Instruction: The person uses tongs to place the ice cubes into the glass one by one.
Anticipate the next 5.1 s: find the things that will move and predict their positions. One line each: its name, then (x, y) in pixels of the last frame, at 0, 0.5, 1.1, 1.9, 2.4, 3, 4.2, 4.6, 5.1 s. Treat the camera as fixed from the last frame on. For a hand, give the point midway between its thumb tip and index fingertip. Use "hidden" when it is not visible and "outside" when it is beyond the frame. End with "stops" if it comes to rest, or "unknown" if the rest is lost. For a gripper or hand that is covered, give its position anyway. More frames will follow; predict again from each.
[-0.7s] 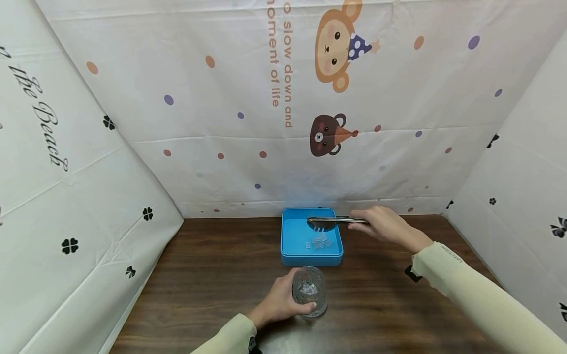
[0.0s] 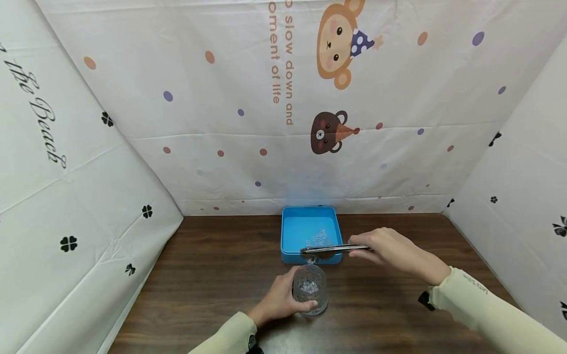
metal tongs: (337, 250) (335, 257) (333, 259) (332, 238) (331, 219) (328, 213) (316, 227) stops
right hand: (357, 257) (355, 265) (348, 263) (346, 242) (345, 220) (341, 213) (328, 228) stops

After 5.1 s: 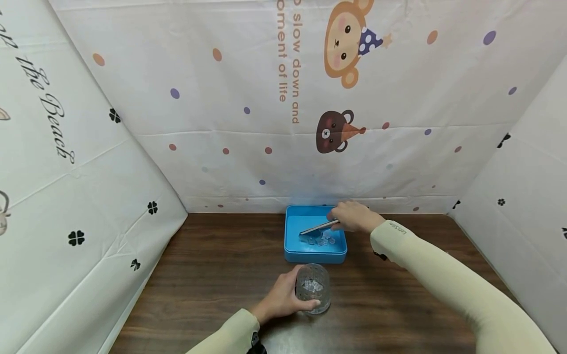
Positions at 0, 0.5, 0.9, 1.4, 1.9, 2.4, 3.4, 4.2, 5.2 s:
metal tongs: (321, 228) (326, 224) (330, 217) (339, 209) (340, 210) (339, 230) (340, 253) (338, 244) (332, 212)
clear ice cube: (307, 239) (312, 233) (314, 225) (319, 216) (319, 217) (316, 240) hidden hidden hidden
right hand: (333, 229) (341, 228) (344, 222) (357, 217) (359, 218) (359, 239) (357, 261) (353, 250) (345, 213)

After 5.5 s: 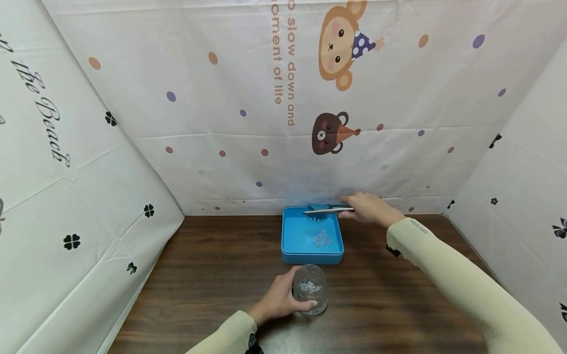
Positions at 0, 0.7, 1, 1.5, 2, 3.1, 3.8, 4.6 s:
metal tongs: (330, 209) (331, 216) (331, 219) (331, 221) (331, 221) (333, 213) (332, 215) (339, 229)
right hand: (343, 212) (346, 219) (346, 222) (348, 225) (348, 224) (348, 221) (349, 223) (357, 239)

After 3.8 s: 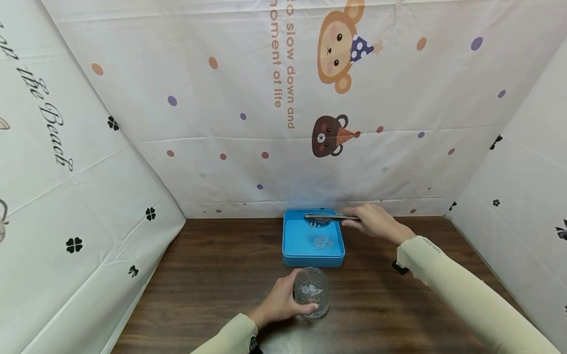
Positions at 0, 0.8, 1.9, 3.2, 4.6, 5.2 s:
metal tongs: (333, 217) (339, 231) (339, 259) (341, 228) (335, 222) (333, 226)
clear ice cube: (315, 224) (318, 240) hidden hidden hidden hidden
right hand: (350, 226) (358, 241) (353, 265) (353, 232) (347, 224) (345, 230)

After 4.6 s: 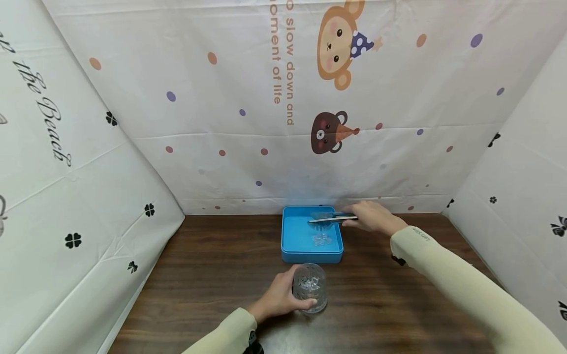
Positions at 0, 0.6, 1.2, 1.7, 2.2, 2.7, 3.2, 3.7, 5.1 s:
metal tongs: (334, 218) (331, 222) (331, 224) (331, 224) (330, 228) (329, 228) (329, 227) (332, 221) (346, 216)
clear ice cube: hidden hidden hidden hidden hidden (314, 237) (313, 236) (315, 230) (324, 220)
right hand: (345, 221) (344, 227) (344, 229) (345, 229) (344, 233) (343, 233) (343, 232) (345, 227) (362, 227)

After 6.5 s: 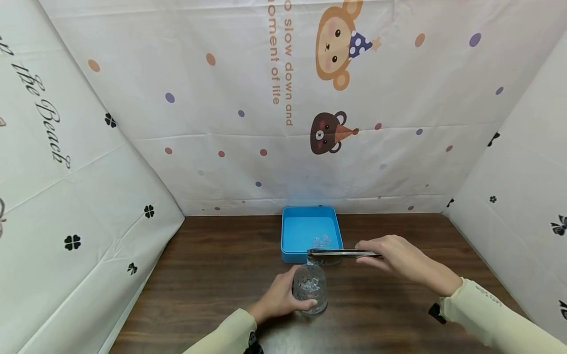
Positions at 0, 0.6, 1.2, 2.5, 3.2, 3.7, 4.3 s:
metal tongs: (346, 254) (343, 253) (339, 242) (341, 212) (334, 214) (331, 221) (329, 227)
right hand: (361, 263) (356, 259) (353, 246) (352, 215) (346, 217) (343, 222) (342, 232)

